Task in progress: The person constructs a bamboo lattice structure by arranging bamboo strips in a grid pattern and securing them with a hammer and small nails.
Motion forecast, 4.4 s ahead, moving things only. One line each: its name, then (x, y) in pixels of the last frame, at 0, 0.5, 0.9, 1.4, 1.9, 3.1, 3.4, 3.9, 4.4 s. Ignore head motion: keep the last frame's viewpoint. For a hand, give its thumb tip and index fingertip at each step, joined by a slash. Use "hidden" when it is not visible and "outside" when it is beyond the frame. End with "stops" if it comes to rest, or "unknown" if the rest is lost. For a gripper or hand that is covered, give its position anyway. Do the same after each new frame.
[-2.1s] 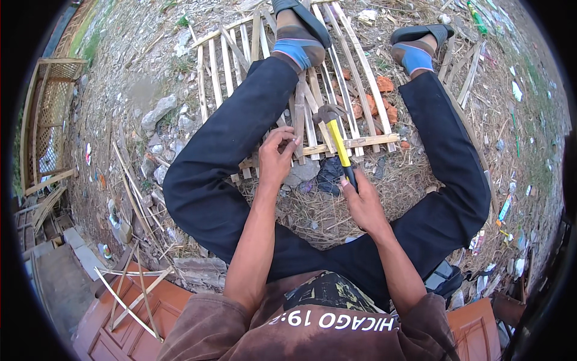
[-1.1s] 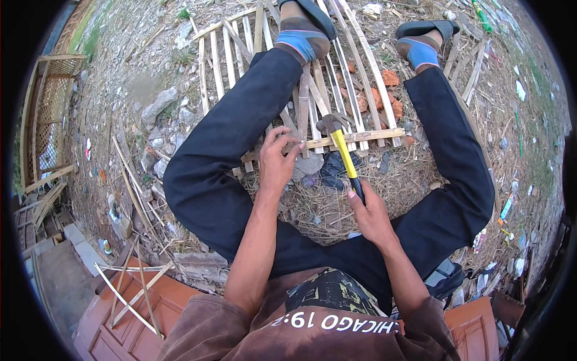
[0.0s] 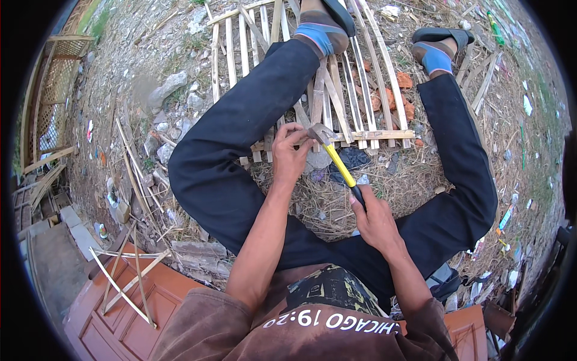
claw hammer with yellow and black handle: (339, 163) (339, 163) (351, 157) (342, 164) (343, 162) (342, 166) (337, 165) (338, 165) (342, 162)

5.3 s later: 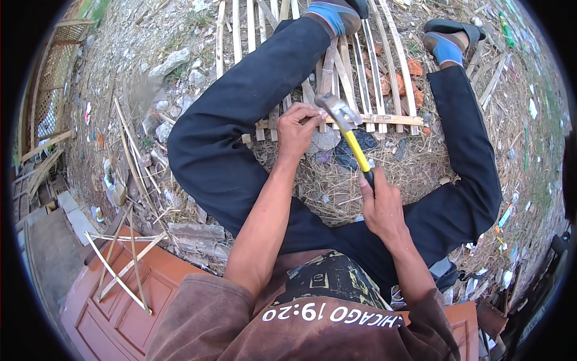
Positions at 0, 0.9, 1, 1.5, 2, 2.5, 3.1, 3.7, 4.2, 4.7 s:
claw hammer with yellow and black handle: (355, 148) (351, 146) (350, 146) (352, 147) (360, 145) (358, 133) (351, 149) (341, 155) (321, 153) (330, 148)
left hand: (322, 117)/(319, 112) (327, 129)/(317, 96) (326, 126)/(317, 99) (324, 118)/(320, 112) (325, 118)/(321, 113) (327, 118)/(322, 114) (330, 121)/(326, 116) (331, 114)/(326, 108) (325, 111)/(321, 103) (322, 115)/(320, 106)
right hand: (360, 179)/(369, 179) (361, 179)/(370, 180) (361, 179)/(369, 181) (360, 180)/(367, 181) (362, 180)/(369, 179) (361, 170)/(368, 168) (351, 186)/(359, 190) (338, 195)/(346, 201) (326, 194)/(332, 192) (330, 188)/(335, 190)

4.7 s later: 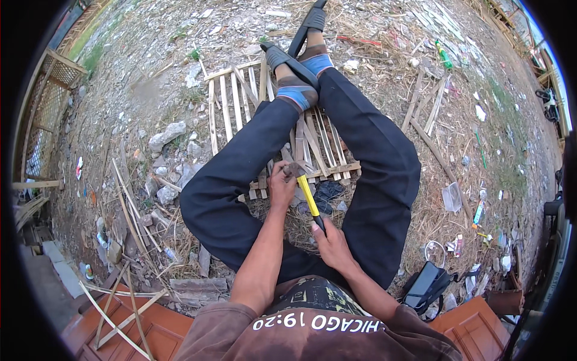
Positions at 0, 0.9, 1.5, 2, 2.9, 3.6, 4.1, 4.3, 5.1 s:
claw hammer with yellow and black handle: (308, 196) (316, 194) (330, 190) (320, 190) (314, 188) (320, 192) (335, 186) (335, 186) (313, 197)
right hand: (314, 225)/(318, 228) (315, 225)/(319, 232) (327, 220)/(325, 227) (317, 221)/(320, 228) (322, 220)/(327, 214) (322, 226)/(328, 219) (327, 222)/(332, 215) (330, 221)/(334, 217) (319, 227)/(324, 220)

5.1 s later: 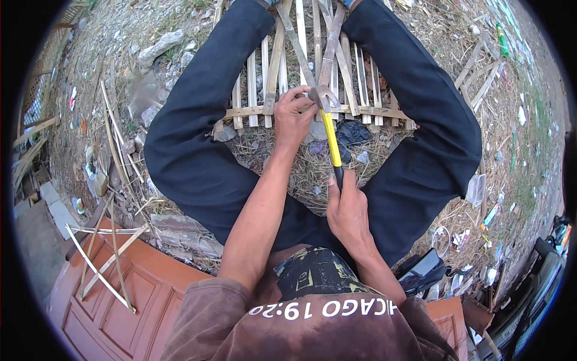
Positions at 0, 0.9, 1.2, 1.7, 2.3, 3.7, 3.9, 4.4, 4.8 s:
claw hammer with yellow and black handle: (332, 140) (344, 131) (327, 139) (349, 126) (334, 136) (347, 126) (342, 130) stops
left hand: (321, 108)/(317, 100) (321, 106)/(318, 100) (319, 105)/(317, 97) (318, 103)/(316, 96) (320, 103)/(316, 98) (329, 113)/(300, 85) (321, 119)/(307, 88) (264, 94)/(259, 84) (277, 95)/(274, 86)
right hand: (332, 181)/(339, 173) (336, 179)/(345, 174) (327, 178)/(336, 177) (339, 176)/(347, 171) (332, 175)/(341, 174) (340, 173)/(348, 174) (342, 171)/(350, 172) stops

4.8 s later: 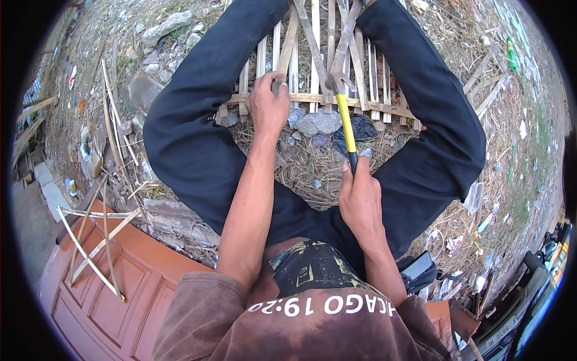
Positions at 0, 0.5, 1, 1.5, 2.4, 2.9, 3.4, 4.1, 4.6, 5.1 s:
claw hammer with yellow and black handle: (346, 125) (353, 121) (383, 102) (356, 129) (380, 128) (374, 131) (382, 147) (369, 146) (365, 154) (368, 149)
left hand: (282, 85)/(279, 75) (281, 86)/(280, 77) (280, 86)/(280, 76) (283, 86)/(283, 76) (317, 113)/(308, 79) (318, 137)/(312, 87) (314, 124)/(304, 85) (319, 111)/(302, 79) (320, 106)/(302, 78) (322, 124)/(305, 91)
right hand: (346, 166)/(355, 168) (348, 167)/(357, 168) (358, 166)/(367, 165) (344, 169)/(352, 169) (363, 172)/(365, 173) (359, 174)/(364, 177) (364, 189)/(365, 194) (355, 186)/(360, 190) stops

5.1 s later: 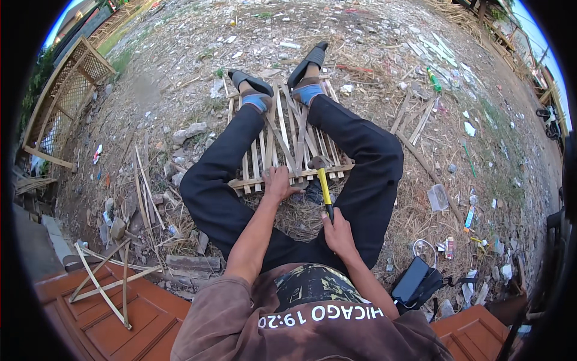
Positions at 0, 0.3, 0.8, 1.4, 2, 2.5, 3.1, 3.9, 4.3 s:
claw hammer with yellow and black handle: (325, 187) (326, 191) (326, 187) (326, 190) (329, 181) (316, 193) (322, 189) (324, 189) (337, 181)
left hand: (301, 194)/(285, 174) (300, 197)/(286, 179) (299, 197)/(285, 179) (299, 194)/(288, 178) (306, 190)/(298, 166) (303, 187)/(298, 172) (302, 180)/(299, 164) stops
right hand: (324, 215)/(331, 219) (325, 218)/(330, 224) (324, 214)/(328, 218) (324, 218)/(329, 220) (324, 210)/(331, 209) (319, 219)/(326, 217) (322, 215)/(328, 213) (320, 216)/(325, 213) (322, 212)/(327, 206)

